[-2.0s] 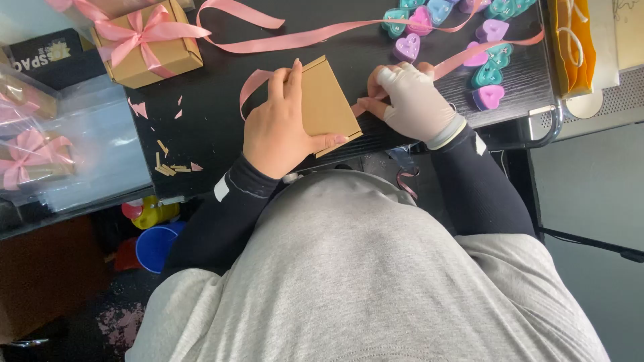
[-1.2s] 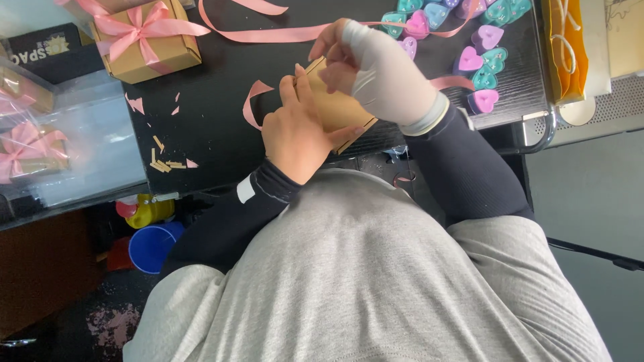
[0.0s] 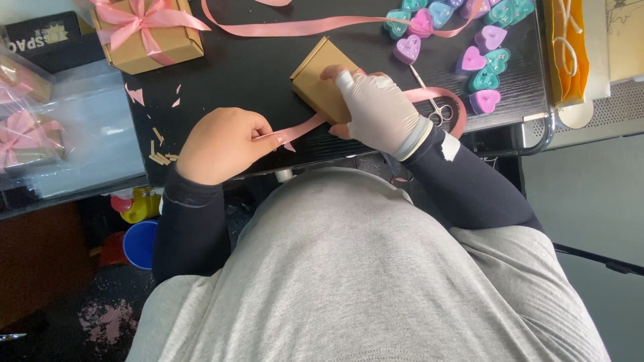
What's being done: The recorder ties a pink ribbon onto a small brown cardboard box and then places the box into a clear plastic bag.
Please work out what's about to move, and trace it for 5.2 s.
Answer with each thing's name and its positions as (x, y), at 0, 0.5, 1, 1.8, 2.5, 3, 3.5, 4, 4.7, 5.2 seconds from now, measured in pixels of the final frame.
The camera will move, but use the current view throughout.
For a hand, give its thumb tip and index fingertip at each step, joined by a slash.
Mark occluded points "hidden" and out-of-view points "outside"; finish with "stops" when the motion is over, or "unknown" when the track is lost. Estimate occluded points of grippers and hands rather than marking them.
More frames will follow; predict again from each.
small brown cardboard box: (330, 82) (335, 77) (341, 80) (337, 87) (336, 87) (337, 94) (342, 108) (344, 108) stops
pink satin ribbon: (307, 126) (331, 128) (347, 92) (356, 96) (359, 99) (347, 91) (344, 96) (354, 108) (349, 105) (343, 105)
left hand: (281, 138)/(268, 143) (323, 147)/(318, 143) (332, 126)/(341, 115) (336, 130)/(349, 84) (349, 123)/(359, 104) (349, 119)/(356, 111) (347, 129)/(355, 121) (339, 107)/(338, 110) (324, 102)/(311, 106) (327, 102)/(312, 107)
right hand: (336, 133)/(330, 74) (376, 91)/(349, 76) (366, 139)/(363, 135) (354, 161)/(358, 159) (356, 152)/(353, 136) (349, 94)/(355, 70) (350, 103)/(351, 72) (380, 89)/(377, 64) (383, 95)/(386, 70) (439, 83)/(448, 59)

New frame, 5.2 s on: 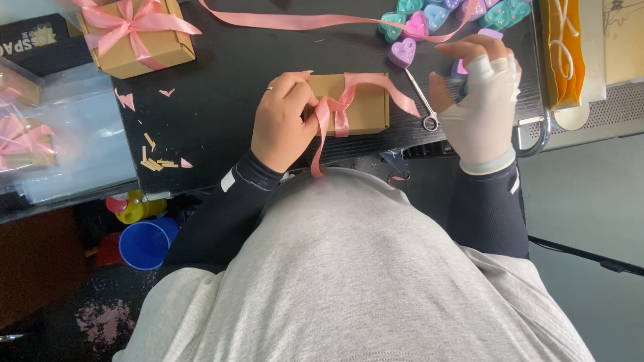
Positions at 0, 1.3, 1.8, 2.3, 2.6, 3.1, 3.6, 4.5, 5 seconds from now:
pink satin ribbon: (341, 104) (345, 103) (352, 104) (352, 102) (352, 104) (353, 102) (354, 103) (353, 98) (347, 98)
left hand: (325, 101)/(309, 106) (322, 99)/(309, 102) (320, 92)/(309, 98) (318, 94)/(309, 90) (316, 96)/(307, 97) (319, 94)/(308, 96) (320, 95)/(307, 97) (316, 87)/(313, 72) (319, 92)/(325, 73)
right hand: (439, 82)/(448, 57) (366, 90)/(369, 82) (388, 107)/(390, 105) (381, 104)/(401, 107) (375, 117)/(394, 105) (383, 117)/(397, 101) (393, 128)/(395, 116) (392, 134)/(404, 95) (368, 91)/(384, 93)

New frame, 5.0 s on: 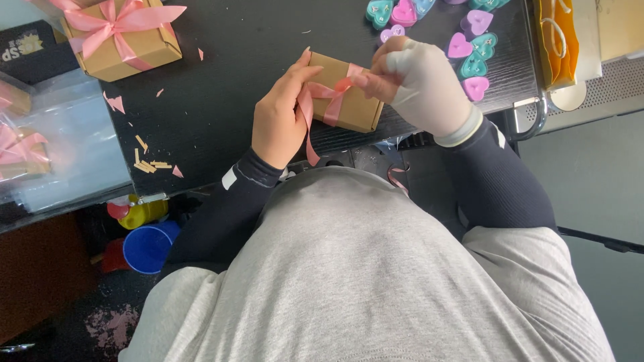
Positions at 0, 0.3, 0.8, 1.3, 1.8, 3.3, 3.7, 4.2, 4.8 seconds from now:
small brown cardboard box: (342, 93) (347, 93) (347, 92) (354, 93) (352, 93) (349, 86) (344, 93) (344, 106) (346, 115)
pink satin ribbon: (337, 93) (338, 91) (341, 88) (342, 91) (351, 94) (347, 92) (343, 99) (342, 112) (344, 120)
left hand: (310, 89)/(314, 69) (312, 92)/(328, 75) (314, 90)/(325, 74) (320, 91)/(323, 75) (314, 88)/(306, 89) (278, 90)/(279, 94) (274, 93)/(283, 88) (285, 101)/(295, 99) (285, 107)/(298, 103)
right hand: (357, 84)/(374, 86) (355, 74)/(380, 67) (369, 66)/(377, 65) (350, 48)/(336, 69) (411, 87)/(410, 110) (408, 90)/(410, 97) (400, 101)/(400, 105) (389, 113)/(391, 111) (387, 137)/(394, 107)

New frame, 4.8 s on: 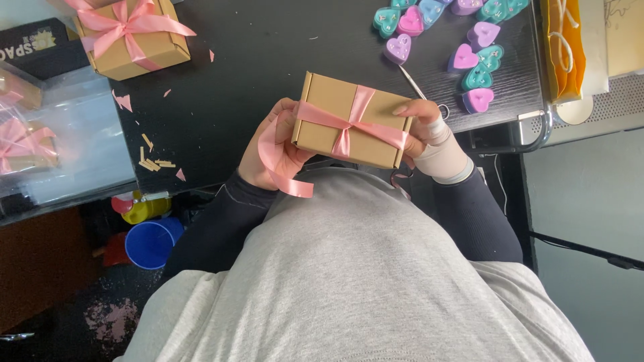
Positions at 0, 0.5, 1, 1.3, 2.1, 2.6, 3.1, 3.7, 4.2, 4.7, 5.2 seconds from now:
small brown cardboard box: (351, 120) (327, 134) (324, 158) (324, 146) (330, 114) (322, 110) (324, 113) (322, 107) (325, 104) (326, 102) (331, 105)
pink satin ribbon: (349, 125) (323, 144) (320, 166) (319, 155) (325, 116) (317, 112) (320, 112) (349, 122) (367, 131) (364, 130) (355, 117)
left hand: (291, 109)/(304, 106) (313, 132)/(344, 124) (314, 143)/(339, 142) (317, 149)/(338, 148) (315, 116)/(298, 70) (302, 110)/(276, 63) (321, 115)/(276, 60) (352, 130)/(357, 101) (358, 143)/(363, 105) (354, 122)/(363, 108) (348, 115)/(358, 91)
right hand: (392, 143)/(400, 113) (376, 159)/(384, 141) (376, 175)/(377, 156) (369, 169)/(375, 152) (373, 131)/(388, 68) (361, 121)/(350, 82) (362, 125)/(357, 116) (363, 125)/(376, 100) (386, 119)/(386, 106) (371, 107)/(369, 97) (368, 108)/(367, 99)

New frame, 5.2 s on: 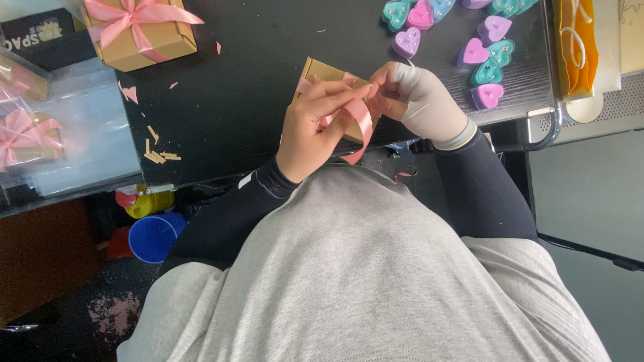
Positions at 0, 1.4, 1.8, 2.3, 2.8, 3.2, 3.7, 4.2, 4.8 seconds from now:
small brown cardboard box: (335, 101) (349, 109) (353, 103) (348, 102) (351, 104) (350, 104) (353, 105) stops
pink satin ribbon: (359, 113) (333, 103) (365, 128) (351, 131) (375, 133) (361, 110) (368, 108) (381, 109) (374, 107)
left hand: (353, 110)/(363, 86) (325, 97)/(338, 90) (361, 126)/(367, 116) (361, 144)/(371, 135) (373, 135)/(378, 125) (363, 125)/(369, 122) (361, 126)/(376, 107) (363, 130)/(375, 109) (369, 133)/(374, 107)
right hand: (373, 104)/(371, 94) (384, 90)/(380, 78) (369, 96)/(364, 82) (367, 97)/(366, 85) (362, 103)/(362, 89) (369, 118)/(369, 83) (372, 136)/(394, 116) (421, 105)/(431, 115) (382, 126)/(401, 113)

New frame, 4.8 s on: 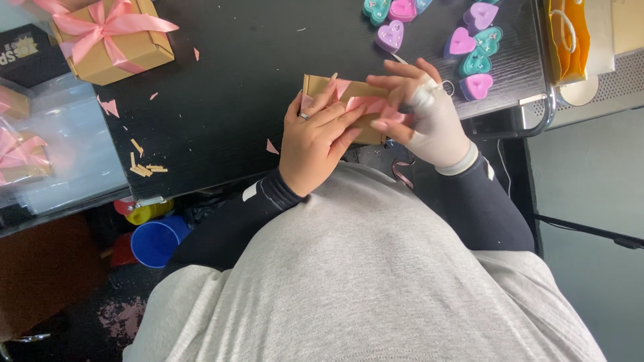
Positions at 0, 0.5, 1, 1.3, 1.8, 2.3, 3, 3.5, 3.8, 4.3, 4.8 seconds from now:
small brown cardboard box: (345, 109) (348, 109) (352, 116) (344, 120) (346, 109) (357, 105) (419, 78) (346, 82) (345, 83) (346, 88) (350, 86)
pink satin ribbon: (364, 105) (377, 108) (364, 125) (341, 97) (331, 99) (343, 100) (350, 81) (322, 99) (325, 103) (335, 101) (342, 101)
left hand: (361, 132)/(365, 105) (360, 151)/(353, 88) (359, 162)/(361, 94) (355, 165)/(339, 80) (349, 145)/(310, 66) (339, 163)/(243, 63) (191, 113)/(218, 129) (238, 136)/(231, 147) (265, 128)/(249, 131) (328, 129)/(309, 126) (319, 139)/(308, 144)
right hand: (373, 124)/(391, 110) (420, 125)/(435, 90) (377, 142)/(385, 83) (353, 178)/(364, 84) (366, 155)/(353, 83) (380, 156)/(377, 72) (430, 124)/(463, 45) (349, 130)/(372, 62) (333, 141)/(374, 65) (352, 92)/(355, 46) (371, 70)/(379, 61)

